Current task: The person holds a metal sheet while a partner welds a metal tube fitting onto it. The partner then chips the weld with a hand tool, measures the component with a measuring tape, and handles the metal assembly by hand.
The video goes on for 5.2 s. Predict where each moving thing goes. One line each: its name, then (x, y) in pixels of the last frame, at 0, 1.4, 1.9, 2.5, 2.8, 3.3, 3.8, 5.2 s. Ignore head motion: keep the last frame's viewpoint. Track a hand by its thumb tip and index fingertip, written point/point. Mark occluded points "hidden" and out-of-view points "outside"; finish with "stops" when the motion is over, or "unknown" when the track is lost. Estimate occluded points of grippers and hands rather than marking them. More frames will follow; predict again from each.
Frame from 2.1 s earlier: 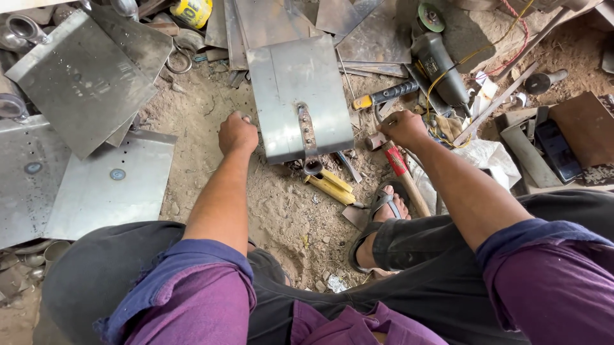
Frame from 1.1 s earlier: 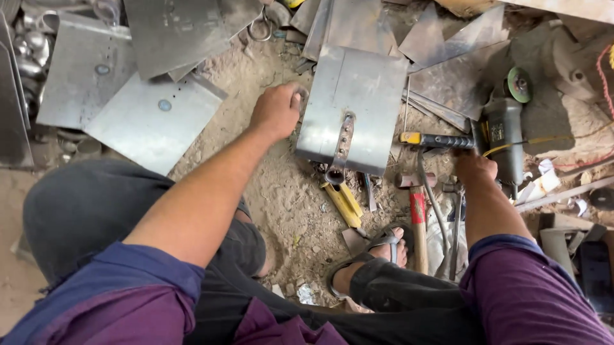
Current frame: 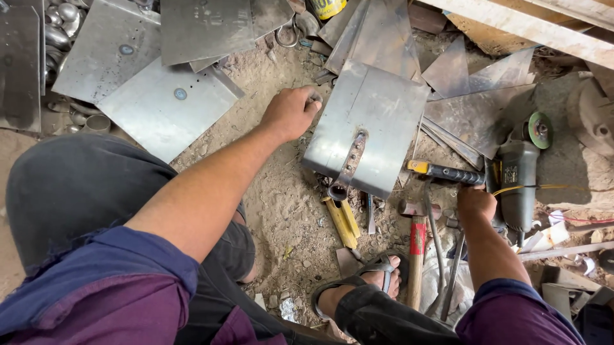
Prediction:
blue and white measuring tape: hidden (458, 226) (438, 233) (478, 233) (461, 236) (465, 240) (461, 237) (424, 232)
left hand: (319, 105)/(316, 106) (455, 245)/(451, 230) (436, 230)/(433, 227) (381, 207)/(376, 208) (385, 206)/(382, 211) (397, 198)/(401, 208) (393, 199)/(397, 209) (431, 207)/(424, 206)
right hand: (467, 203)/(469, 196) (455, 236)/(452, 218) (428, 244)/(438, 223) (465, 225)/(468, 224) (447, 217)/(448, 215) (444, 220)/(444, 217) (442, 216)/(442, 212) (426, 207)/(418, 209)

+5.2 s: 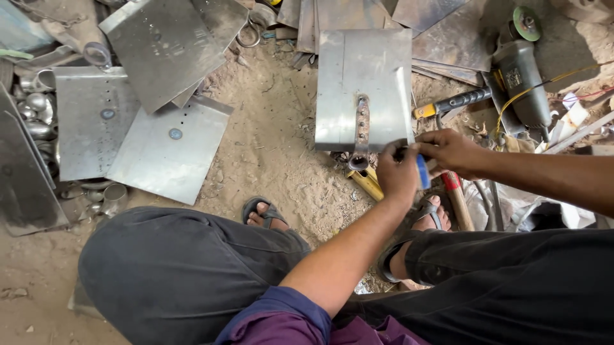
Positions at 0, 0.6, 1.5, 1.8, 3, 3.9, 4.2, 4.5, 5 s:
blue and white measuring tape: (421, 172) (260, 137) (279, 143) (279, 143) (279, 141) (298, 143) (414, 131) (453, 164) (466, 168)
left hand: (416, 145)/(411, 147) (279, 134)/(281, 135) (294, 145)/(295, 141) (293, 146)/(295, 141) (292, 147)/(294, 141) (311, 120)/(311, 117) (395, 116)/(395, 120) (400, 164)/(405, 172) (374, 187)/(373, 199)
right hand: (415, 148)/(409, 153) (419, 146)/(417, 144) (434, 140)/(432, 133) (434, 140)/(434, 130) (436, 139)/(434, 135) (429, 145)/(429, 135) (400, 148)/(394, 114) (442, 170)/(433, 157) (450, 163)/(453, 162)

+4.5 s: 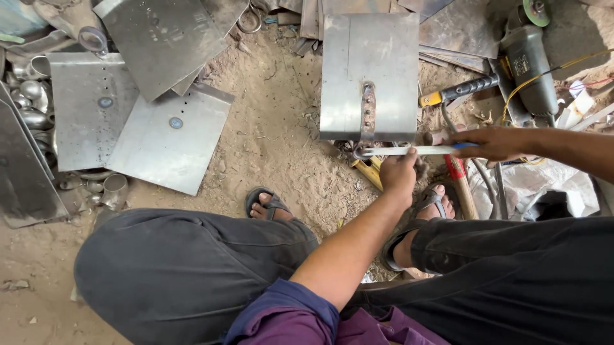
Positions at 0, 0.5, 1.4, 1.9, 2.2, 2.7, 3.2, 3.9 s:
blue and white measuring tape: (464, 148) (476, 152) (471, 150) (471, 149) (438, 170) (308, 138) (265, 147) (275, 142)
left hand: (410, 148)/(416, 156) (383, 171)/(382, 184) (374, 149)/(370, 170) (391, 151)/(383, 174) (427, 149)/(424, 153) (337, 99)/(339, 106) (283, 149)/(279, 151) (291, 148)/(288, 147)
right hand: (453, 154)/(442, 142) (460, 147)/(462, 146) (452, 144)/(454, 141) (454, 145)/(455, 141) (423, 153)/(419, 157) (408, 131)/(398, 129) (437, 132)/(433, 129) (436, 135)/(431, 135)

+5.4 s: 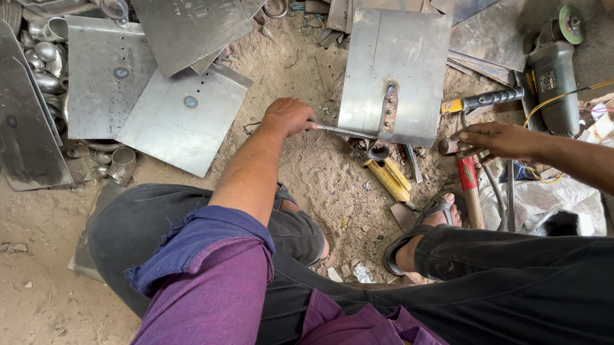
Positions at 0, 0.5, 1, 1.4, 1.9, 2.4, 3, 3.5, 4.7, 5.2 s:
metal sheet with welded tube fitting: (394, 77) (394, 77) (394, 77) (394, 77) (394, 77) (394, 77) (394, 77) (398, 76) (412, 45) (385, 56)
blue and white measuring tape: (300, 125) (299, 124) (298, 124) (295, 122) (284, 118) (294, 149) (329, 132) (320, 124) stops
left hand: (313, 132)/(307, 130) (314, 131)/(307, 129) (314, 131)/(308, 130) (315, 131)/(309, 130) (316, 125)/(312, 124) (314, 107)/(299, 112) (303, 121)/(288, 113) (340, 106)/(329, 113) (432, 67)/(415, 71) (396, 37)/(381, 50)

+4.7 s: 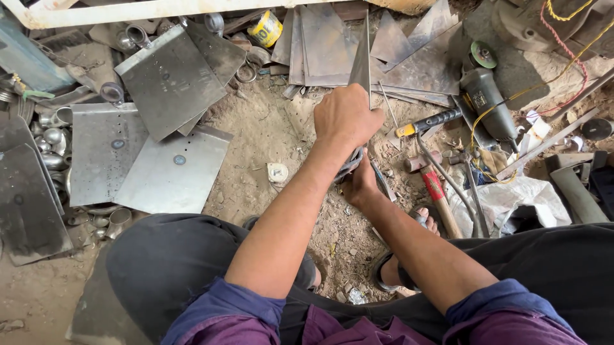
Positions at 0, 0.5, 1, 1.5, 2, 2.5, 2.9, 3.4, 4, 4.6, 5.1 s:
metal sheet with welded tube fitting: (361, 96) (341, 107) (356, 93) (361, 97) (366, 91) (350, 151) (347, 150) (344, 148) (349, 148) (348, 144) (354, 130)
left hand: (376, 113)/(363, 117) (342, 93)/(333, 104) (296, 74)/(298, 84) (293, 71)/(299, 96) (313, 76)/(308, 61) (308, 109)/(305, 112) (305, 105)/(299, 113) (302, 115)/(300, 115) (304, 124)/(301, 123) (307, 136)/(303, 135) (309, 125)/(306, 121)
right hand: (365, 148)/(341, 146) (390, 141)/(380, 143) (424, 78)/(423, 82) (442, 53)/(437, 58) (441, 57)/(438, 55) (408, 89)/(405, 97) (391, 82)/(392, 96) (381, 85)/(393, 94) (385, 100)/(391, 105) (387, 129)/(390, 123) (396, 120)/(399, 111)

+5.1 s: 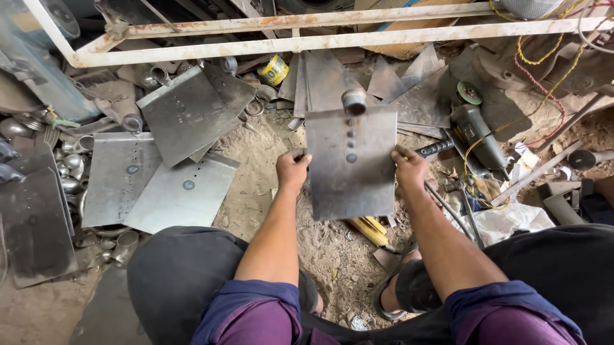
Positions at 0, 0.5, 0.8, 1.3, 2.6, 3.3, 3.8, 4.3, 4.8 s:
metal sheet with welded tube fitting: (352, 164) (358, 131) (357, 133) (356, 131) (352, 127) (355, 137) (358, 145) (361, 149) (358, 162)
left hand: (310, 158)/(307, 154) (307, 132)/(303, 125) (305, 132)/(301, 124) (304, 133)/(300, 126) (300, 127)/(295, 121) (302, 125)/(300, 121) (302, 128)/(301, 125) (302, 137)/(298, 136) (303, 161)/(303, 164)
right hand: (390, 154)/(393, 147) (405, 127)/(408, 120) (405, 127)/(409, 120) (405, 127)/(408, 121) (400, 123)/(403, 115) (405, 121)/(407, 114) (411, 116)/(411, 117) (408, 125)/(411, 128) (406, 147)/(398, 149)

